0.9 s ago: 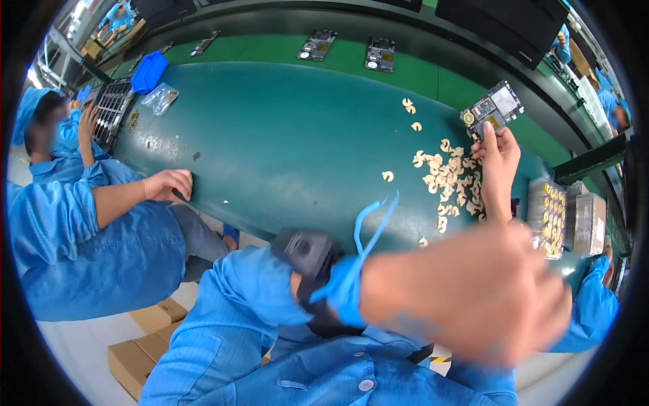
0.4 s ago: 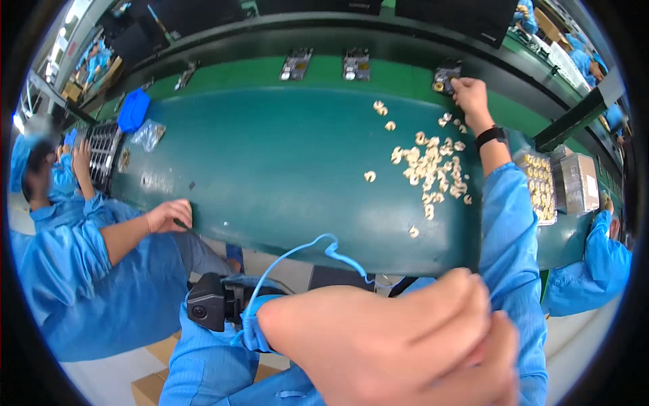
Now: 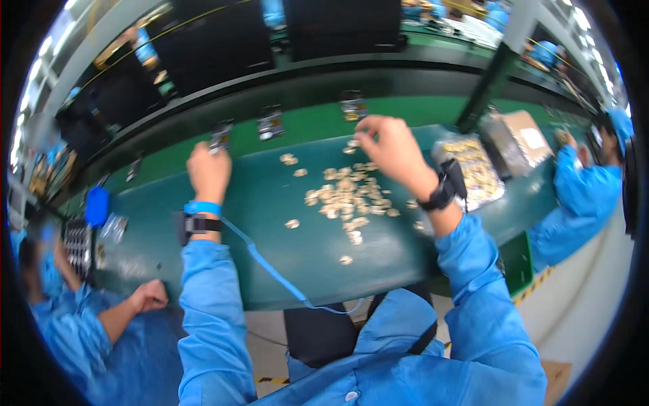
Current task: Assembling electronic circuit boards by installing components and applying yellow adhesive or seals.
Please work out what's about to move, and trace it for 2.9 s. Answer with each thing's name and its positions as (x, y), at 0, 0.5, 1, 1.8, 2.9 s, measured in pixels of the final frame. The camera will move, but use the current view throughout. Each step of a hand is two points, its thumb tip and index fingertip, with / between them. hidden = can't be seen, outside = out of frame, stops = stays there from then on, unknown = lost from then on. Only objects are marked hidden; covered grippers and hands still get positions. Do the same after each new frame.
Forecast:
circuit board with silver shield: (221, 136) (221, 136) (233, 130) (285, 113) (316, 133)
small round yellow-rimmed component: hidden hidden hidden (338, 138) (317, 164)
left hand: (218, 148)/(210, 151) (214, 147)/(201, 139) (232, 141)/(222, 125) (282, 138)/(285, 126) (311, 167)/(314, 165)
right hand: (366, 134)/(367, 129) (472, 165)/(473, 158) (454, 141)/(454, 139) (344, 135)/(341, 135) (326, 168)/(323, 164)

